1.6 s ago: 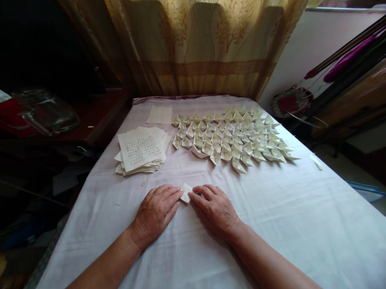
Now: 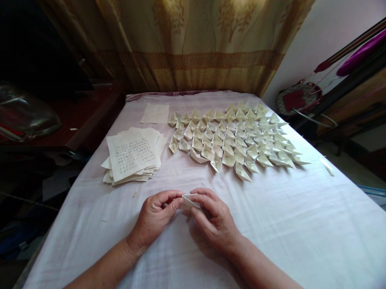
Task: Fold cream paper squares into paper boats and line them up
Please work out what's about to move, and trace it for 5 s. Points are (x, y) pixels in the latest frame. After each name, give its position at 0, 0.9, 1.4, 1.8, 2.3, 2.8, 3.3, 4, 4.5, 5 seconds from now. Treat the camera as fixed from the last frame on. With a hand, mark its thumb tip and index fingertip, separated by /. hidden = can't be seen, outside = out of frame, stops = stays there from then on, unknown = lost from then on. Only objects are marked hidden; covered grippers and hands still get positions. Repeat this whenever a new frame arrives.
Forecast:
small folded cream paper: (189, 202) (194, 200) (194, 199) (194, 200) (194, 199) (194, 202) (192, 206) (194, 208) (193, 211) (193, 212)
left hand: (182, 199)/(184, 197) (186, 203)/(190, 200) (188, 204)/(194, 200) (186, 204)/(193, 199) (187, 206)/(194, 201) (184, 203)/(191, 200) (184, 203)/(188, 205) (185, 204)/(189, 206) (189, 205)/(189, 211) (189, 205)/(189, 209)
right hand: (195, 208)/(187, 203) (194, 207)/(184, 206) (193, 206)/(187, 205) (192, 206)/(185, 205) (193, 206)/(186, 206) (193, 208)/(193, 193) (197, 203)/(196, 204) (198, 200)/(194, 205) (196, 201)/(195, 210) (196, 201)/(193, 209)

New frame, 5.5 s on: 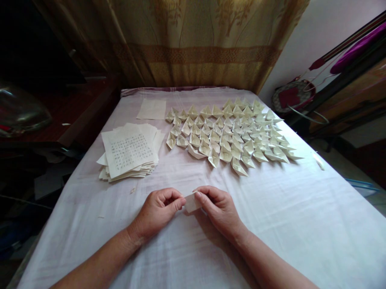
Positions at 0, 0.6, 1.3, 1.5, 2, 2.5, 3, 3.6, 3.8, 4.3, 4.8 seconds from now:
small folded cream paper: (192, 202) (184, 200) (191, 205) (190, 200) (176, 192) (177, 191) (177, 193) (176, 190) (178, 191) (176, 190) (185, 201)
left hand: (187, 200)/(184, 208) (185, 192)/(180, 197) (186, 199)/(184, 203) (183, 195)/(182, 198) (171, 187)/(172, 188) (171, 191)/(173, 188) (169, 193)/(175, 188) (174, 197)/(174, 192) (175, 198)/(174, 194) (174, 198)/(175, 193) (182, 212)/(183, 209)
right hand: (196, 193)/(193, 198) (190, 200)/(185, 203) (196, 192)/(195, 198) (197, 190)/(194, 187) (177, 216)/(174, 187) (179, 220)/(176, 190) (177, 219)/(171, 197) (182, 228)/(176, 197) (189, 225)/(182, 196) (179, 213)/(177, 187) (186, 210)/(186, 189)

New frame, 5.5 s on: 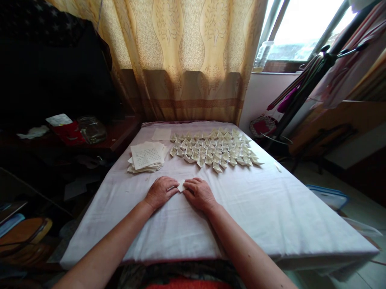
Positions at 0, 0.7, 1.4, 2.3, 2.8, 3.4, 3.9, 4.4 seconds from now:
right hand: (185, 191)/(182, 188) (187, 189)/(186, 190) (189, 187)/(187, 189) (187, 182)/(189, 186) (187, 182)/(189, 186) (186, 183)/(188, 186) (182, 184)/(184, 185) (181, 185)/(181, 186)

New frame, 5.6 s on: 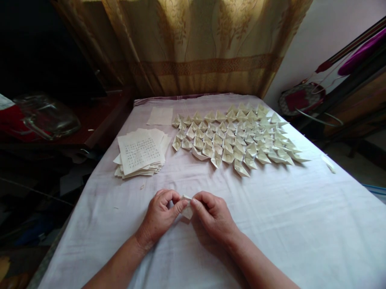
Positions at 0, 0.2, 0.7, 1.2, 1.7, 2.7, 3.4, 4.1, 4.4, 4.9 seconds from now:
small folded cream paper: (187, 206) (187, 206) (189, 205) (191, 202) (191, 201) (190, 198) (185, 196) stops
left hand: (186, 199)/(179, 208) (186, 198)/(181, 206) (182, 196)/(182, 202) (188, 200)/(182, 208) (184, 198)/(187, 195) (186, 201)/(188, 196) (184, 196)/(179, 196) (183, 199)/(179, 183) (181, 199)/(183, 192) (183, 202)/(184, 193)
right hand: (193, 200)/(195, 212) (193, 198)/(194, 211) (186, 206)/(187, 210) (190, 197)/(194, 208) (194, 194)/(194, 208) (191, 198)/(191, 196) (191, 202)/(186, 193) (192, 201)/(184, 190) (192, 201)/(185, 190) (193, 200)/(189, 191)

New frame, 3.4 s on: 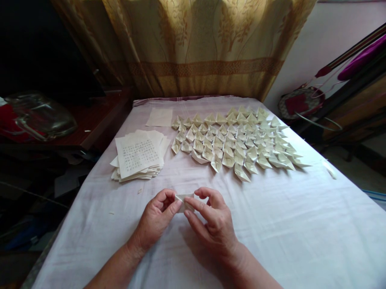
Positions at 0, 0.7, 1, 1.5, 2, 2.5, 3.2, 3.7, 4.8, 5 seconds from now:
left hand: (184, 202)/(178, 202) (182, 206)/(178, 188) (180, 206)/(182, 198) (182, 209)/(183, 199) (182, 209)/(185, 199) (182, 207)/(186, 201) (179, 205)/(184, 203) (180, 206)/(184, 206) (182, 207)/(184, 206) (183, 206)/(184, 210)
right hand: (191, 209)/(186, 199) (191, 208)/(184, 196) (192, 208)/(184, 196) (193, 206)/(189, 197) (192, 207)/(185, 200) (191, 205)/(184, 199) (194, 204)/(188, 201) (194, 205)/(190, 206) (192, 205)/(186, 207) (190, 207)/(184, 208)

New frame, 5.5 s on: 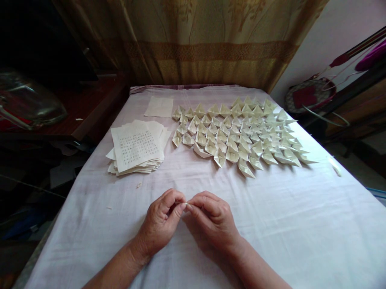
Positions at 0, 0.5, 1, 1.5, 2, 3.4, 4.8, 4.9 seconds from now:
small folded cream paper: (186, 205) (188, 202) (187, 201) (182, 196) (187, 197) (191, 194) (187, 199) (188, 200)
left hand: (183, 203)/(184, 211) (182, 200)/(183, 202) (180, 200)/(181, 200) (183, 198)/(181, 193) (182, 202)/(184, 196) (178, 202)/(183, 198) (182, 201)/(180, 206) (183, 201)/(180, 206)
right hand: (189, 204)/(186, 210) (199, 198)/(194, 205) (198, 200)/(191, 199) (196, 205)/(186, 201) (198, 201)/(194, 189) (200, 197)/(197, 195) (193, 206)/(190, 198) (191, 206)/(188, 207)

